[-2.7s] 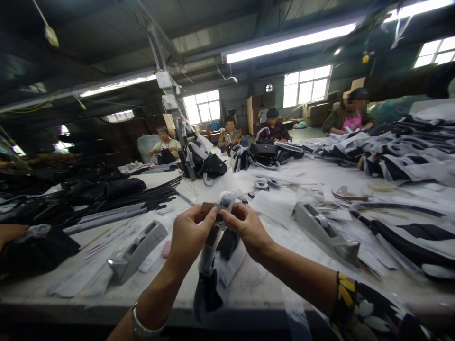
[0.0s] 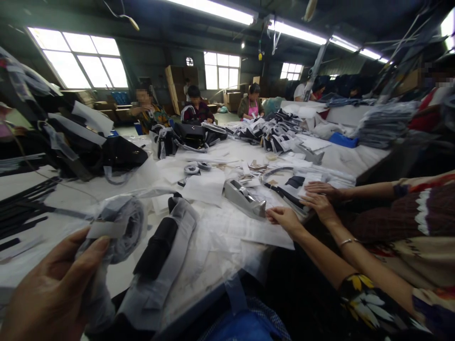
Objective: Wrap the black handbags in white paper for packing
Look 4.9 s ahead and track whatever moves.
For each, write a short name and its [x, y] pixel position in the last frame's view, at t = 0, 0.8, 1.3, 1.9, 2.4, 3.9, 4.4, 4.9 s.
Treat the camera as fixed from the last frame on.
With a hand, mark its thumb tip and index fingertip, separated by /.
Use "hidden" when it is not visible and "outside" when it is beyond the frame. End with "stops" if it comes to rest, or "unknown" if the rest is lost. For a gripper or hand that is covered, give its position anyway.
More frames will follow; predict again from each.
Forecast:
black handbag with rolled strap, wrapped in white paper: [155, 265] [168, 261] [163, 261] [161, 267] [167, 258] [120, 245] stops
left hand: [115, 229]/[107, 224] [116, 241]/[121, 226] [109, 238]/[118, 222] [67, 261]/[79, 234] outside/[82, 289] unknown
right hand: [262, 209]/[265, 213] [118, 233]/[143, 192] [141, 224]/[170, 178] [97, 220]/[134, 180] [152, 226]/[156, 188] [235, 163]/[234, 165] [230, 159]/[228, 156] [251, 223]/[244, 219]

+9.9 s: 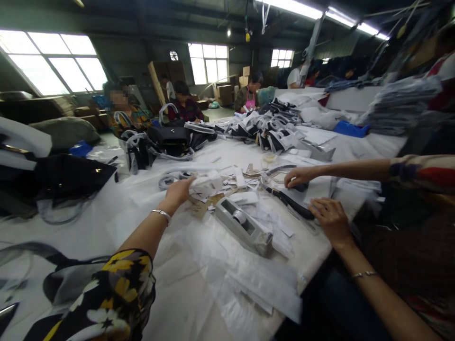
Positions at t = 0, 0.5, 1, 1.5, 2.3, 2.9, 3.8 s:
left hand: [194, 191]/[192, 181] [205, 197]/[211, 199] [208, 206]/[210, 203] [207, 195]/[206, 193] [210, 182]/[207, 178] [217, 148]/[204, 160] unknown
right hand: [310, 212]/[308, 206] [313, 213]/[310, 206] [314, 206]/[307, 200] [315, 221]/[308, 213] [306, 230]/[302, 226] [229, 225]/[242, 164] unknown

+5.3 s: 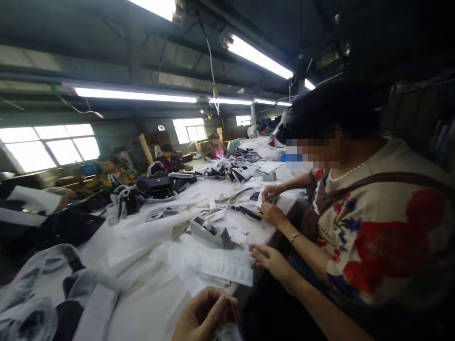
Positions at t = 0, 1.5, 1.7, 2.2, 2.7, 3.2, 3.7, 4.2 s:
brown and white hang tag with string: hidden [234, 267] [227, 269] [234, 269] [247, 278] [240, 287] outside outside
left hand: [228, 284]/[231, 296] [216, 256]/[218, 248] [216, 253]/[218, 245] [214, 250]/[218, 247] [215, 249]/[221, 244] [213, 254]/[218, 249] [173, 289]/[185, 275] outside
right hand: [256, 243]/[249, 242] [251, 277]/[247, 266] [254, 277]/[246, 262] [254, 286]/[247, 265] [265, 305]/[254, 274] [252, 288]/[255, 297] [180, 331]/[182, 272] outside

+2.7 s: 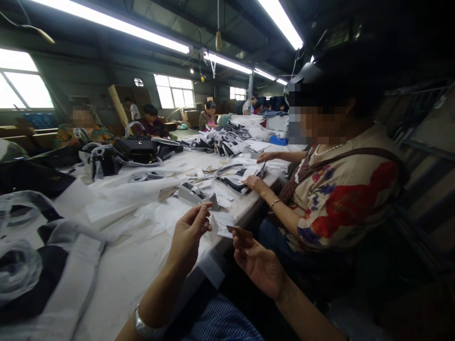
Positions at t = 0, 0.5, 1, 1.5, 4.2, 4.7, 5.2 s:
brown and white hang tag with string: [235, 230] [228, 237] [164, 284] outside hidden outside outside
left hand: [208, 207]/[212, 204] [207, 209]/[211, 207] [175, 230]/[182, 222] outside unknown
right hand: [247, 249]/[240, 229] [237, 238]/[238, 246] [180, 263]/[178, 222] [65, 320]/[71, 323] unknown

